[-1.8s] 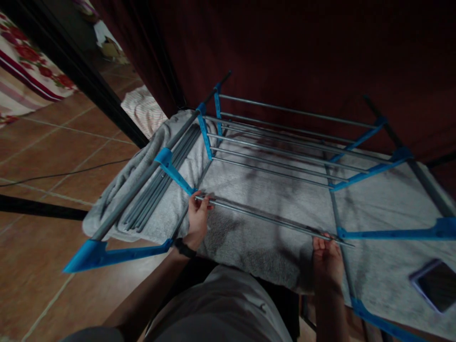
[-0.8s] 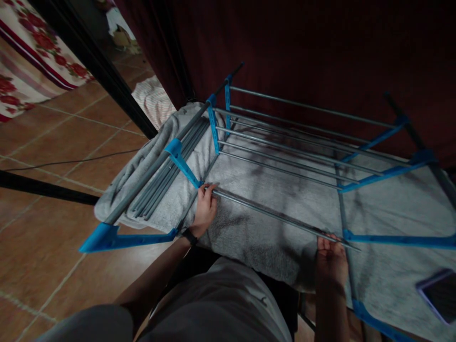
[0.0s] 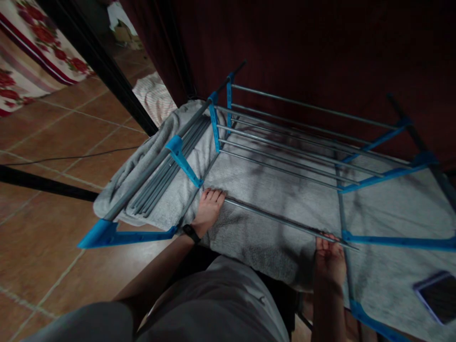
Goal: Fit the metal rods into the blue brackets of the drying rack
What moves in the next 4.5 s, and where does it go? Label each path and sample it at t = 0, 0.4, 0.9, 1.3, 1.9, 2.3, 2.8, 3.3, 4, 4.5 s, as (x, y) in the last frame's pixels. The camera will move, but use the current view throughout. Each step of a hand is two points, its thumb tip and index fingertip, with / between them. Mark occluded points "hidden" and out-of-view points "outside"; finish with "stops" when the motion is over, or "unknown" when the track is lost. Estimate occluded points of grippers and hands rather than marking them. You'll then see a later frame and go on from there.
grey metal rod: (275, 218) (271, 217) (260, 211) stops
left hand: (216, 202)/(228, 196) (222, 206)/(233, 200) (226, 205)/(233, 203) (227, 204)/(233, 203) (224, 204)/(230, 203) (225, 204)/(230, 202) (228, 206)/(232, 203) stops
right hand: (333, 241)/(335, 240) (333, 239)/(333, 241) (328, 233)/(329, 238) stops

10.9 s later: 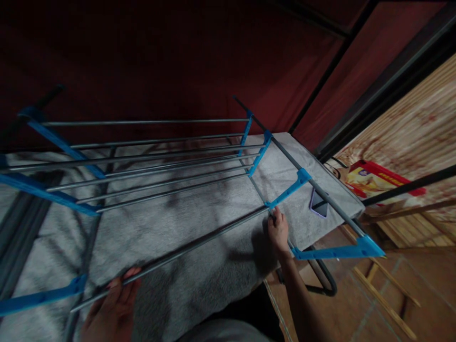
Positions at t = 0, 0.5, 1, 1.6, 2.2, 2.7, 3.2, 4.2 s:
grey metal rod: hidden (193, 245) (197, 246) (197, 242) (194, 243) (201, 239) stops
drying rack with blue brackets: (185, 197) (185, 199) (196, 198) (194, 198) (194, 198) (190, 199) (192, 199) (194, 197)
right hand: (272, 219)/(273, 208) (271, 219)/(274, 209) (267, 223)/(275, 210) (217, 220)/(214, 215) (205, 244)/(200, 242) (204, 245)/(200, 243) (200, 248)/(198, 242) (199, 247)/(197, 243)

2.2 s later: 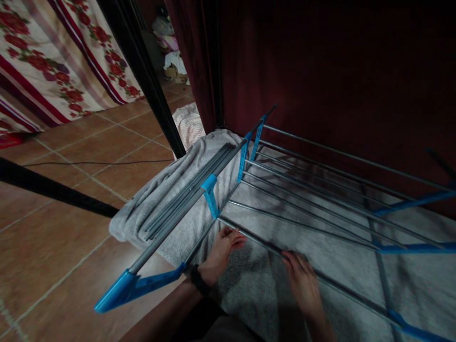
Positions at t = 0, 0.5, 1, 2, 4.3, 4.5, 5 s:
left hand: (242, 228)/(238, 232) (220, 221)/(215, 211) (217, 219)/(220, 212) (215, 221)/(217, 214) (220, 217)/(217, 219) (218, 216)/(216, 220) (222, 215)/(217, 218)
right hand: (286, 263)/(280, 256) (285, 263)/(279, 256) (282, 262)/(280, 255) (282, 261)/(279, 254) (393, 322)/(393, 310) (390, 322)/(388, 309) (388, 318)/(388, 311)

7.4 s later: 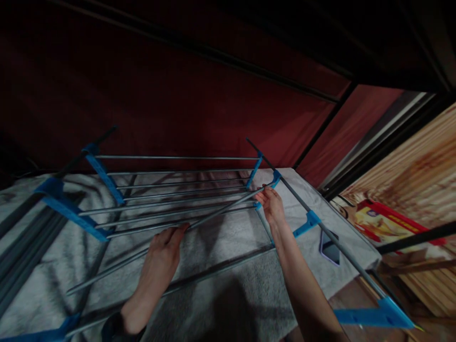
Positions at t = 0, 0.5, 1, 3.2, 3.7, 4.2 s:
grey metal rod: (196, 224) (196, 219) (193, 214) (187, 190) stops
drying rack with blue brackets: (194, 225) (194, 225) (194, 225) (205, 227) (203, 227) (201, 227)
left hand: (174, 242)/(188, 226) (179, 233)/(192, 218) (175, 228)/(192, 212) (177, 200)/(192, 188) (175, 200)/(190, 189) (68, 215)/(58, 212)

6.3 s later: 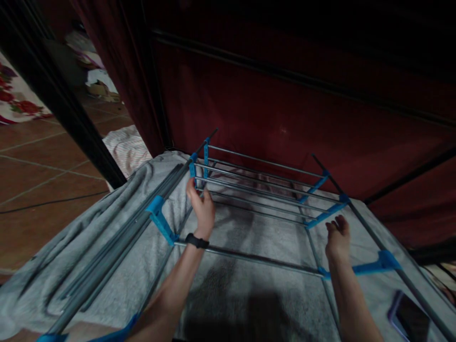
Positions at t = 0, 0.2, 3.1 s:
right hand: (325, 223)/(335, 217) (305, 254)/(308, 249) (293, 283)/(290, 276)

